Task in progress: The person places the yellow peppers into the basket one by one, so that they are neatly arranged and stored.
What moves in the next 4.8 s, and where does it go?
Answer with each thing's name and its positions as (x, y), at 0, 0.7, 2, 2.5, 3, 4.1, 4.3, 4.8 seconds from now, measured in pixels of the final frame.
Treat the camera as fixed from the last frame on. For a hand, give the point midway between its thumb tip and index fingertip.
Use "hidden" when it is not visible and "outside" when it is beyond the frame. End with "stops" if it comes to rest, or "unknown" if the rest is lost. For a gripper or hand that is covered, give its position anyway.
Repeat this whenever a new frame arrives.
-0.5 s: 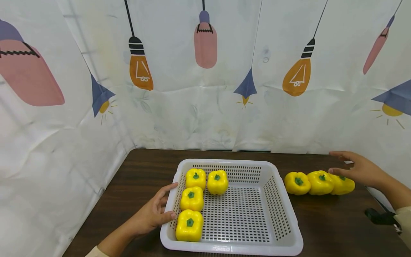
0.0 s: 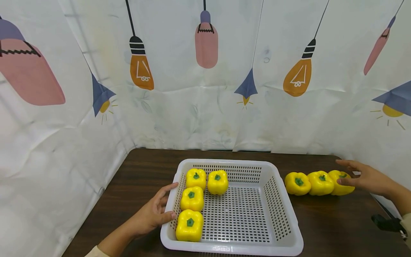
yellow bell pepper: (341, 183) (342, 182) (344, 166) (332, 163) (315, 163) (285, 169) (280, 170) (268, 174)
right hand: (333, 172) (337, 180) (344, 165) (332, 162) (315, 163) (285, 169) (279, 170) (267, 175)

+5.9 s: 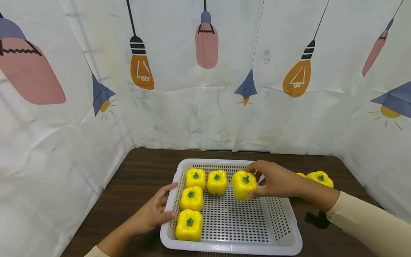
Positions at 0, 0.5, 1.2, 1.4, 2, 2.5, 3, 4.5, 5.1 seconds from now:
yellow bell pepper: (244, 185) (236, 187) (226, 191) (223, 192) (219, 195) (217, 198) (216, 200) stops
right hand: (241, 186) (232, 189) (222, 192) (219, 193) (214, 197) (212, 200) (212, 204) (242, 175) (273, 167)

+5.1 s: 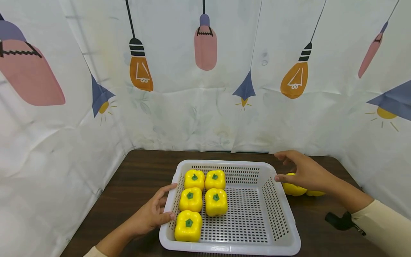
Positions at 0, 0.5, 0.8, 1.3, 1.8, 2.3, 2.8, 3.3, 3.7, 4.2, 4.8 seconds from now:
yellow bell pepper: (315, 192) (315, 192) (315, 192) (315, 192) (315, 192) (319, 184) (323, 180) (324, 173) (321, 171) (315, 171) (305, 175)
right hand: (271, 168) (298, 167) (307, 168) (313, 175) (315, 181) (318, 182) (324, 178) (325, 171) (323, 169) (318, 169) (307, 173)

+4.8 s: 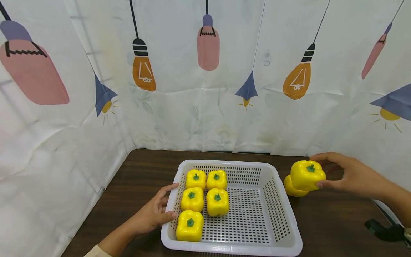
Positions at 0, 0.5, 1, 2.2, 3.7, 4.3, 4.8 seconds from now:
yellow bell pepper: (308, 175) (297, 182) (283, 190) (257, 205) (232, 220) (225, 223) (221, 225)
right hand: (309, 174) (298, 181) (283, 191) (256, 206) (229, 221) (222, 222) (217, 226)

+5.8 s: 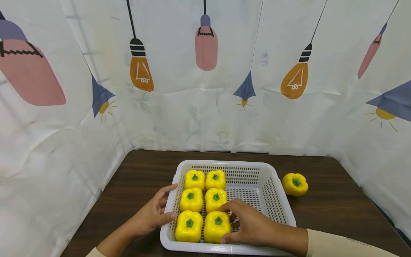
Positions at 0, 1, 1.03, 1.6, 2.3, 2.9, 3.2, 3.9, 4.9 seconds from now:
right hand: (213, 228) (232, 214) (234, 213) (258, 197) (279, 183) (291, 179) (292, 181) (291, 185) (292, 176)

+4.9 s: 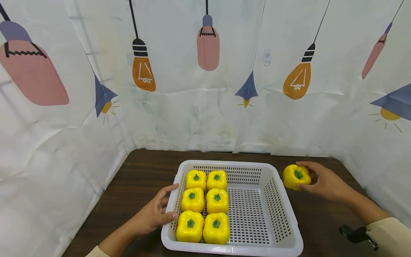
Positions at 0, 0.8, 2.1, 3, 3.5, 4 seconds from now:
yellow bell pepper: (297, 177) (295, 171) (265, 189) (249, 202) (247, 206) (246, 208)
right hand: (294, 177) (292, 172) (261, 190) (244, 204) (240, 208) (239, 211)

